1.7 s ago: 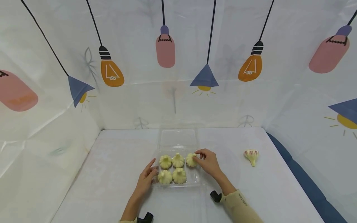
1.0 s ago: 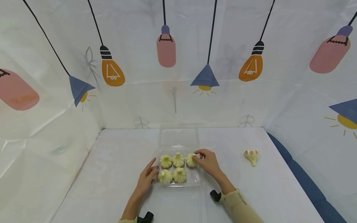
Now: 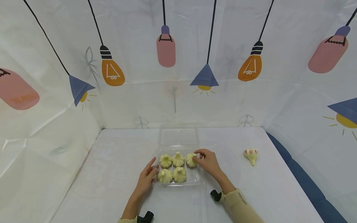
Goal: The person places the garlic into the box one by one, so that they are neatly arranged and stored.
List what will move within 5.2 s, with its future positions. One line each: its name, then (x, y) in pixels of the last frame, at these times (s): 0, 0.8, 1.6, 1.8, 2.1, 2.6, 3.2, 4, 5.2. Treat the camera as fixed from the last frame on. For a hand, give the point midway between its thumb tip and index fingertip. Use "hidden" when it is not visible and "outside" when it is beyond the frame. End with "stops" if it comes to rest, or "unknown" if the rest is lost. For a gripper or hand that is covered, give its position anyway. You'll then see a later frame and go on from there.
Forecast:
right hand: (194, 158) (194, 155) (194, 157) (195, 157) (196, 158) (199, 159) (209, 159) (226, 162) (254, 163)

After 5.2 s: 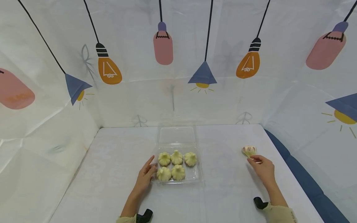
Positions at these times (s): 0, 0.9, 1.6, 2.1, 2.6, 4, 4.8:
white garlic bulb with purple streaks: (249, 152) (249, 151) (249, 151) (244, 151) (242, 158) (220, 164) (208, 167)
right hand: (252, 160) (256, 162) (255, 162) (254, 159) (248, 152) (222, 159) (210, 163)

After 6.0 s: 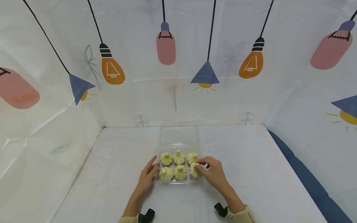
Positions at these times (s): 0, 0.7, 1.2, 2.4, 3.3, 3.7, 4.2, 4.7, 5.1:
clear plastic box with hinged lid: (180, 164) (180, 164) (180, 164) (180, 164) (180, 164) (181, 164) (181, 162) (181, 159) (181, 155)
left hand: (156, 164) (156, 164) (156, 164) (152, 157) (157, 140) (158, 139) (159, 136) (157, 132) (158, 130)
right hand: (196, 168) (195, 170) (193, 170) (207, 150) (201, 137) (201, 138) (202, 134) (202, 131) (204, 130)

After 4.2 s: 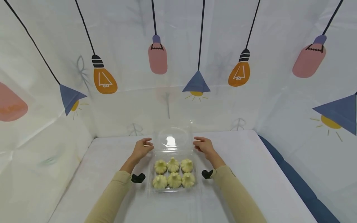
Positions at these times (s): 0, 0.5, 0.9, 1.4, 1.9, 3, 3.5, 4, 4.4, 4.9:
clear plastic box with hinged lid: (174, 170) (174, 167) (174, 162) (174, 157) stops
left hand: (151, 144) (150, 140) (151, 138) (148, 136) (146, 139) (146, 148) (148, 153) (148, 159) (148, 164) (149, 169)
right hand: (195, 141) (195, 138) (196, 136) (197, 134) (198, 137) (198, 147) (198, 152) (199, 159) (198, 165) (198, 167)

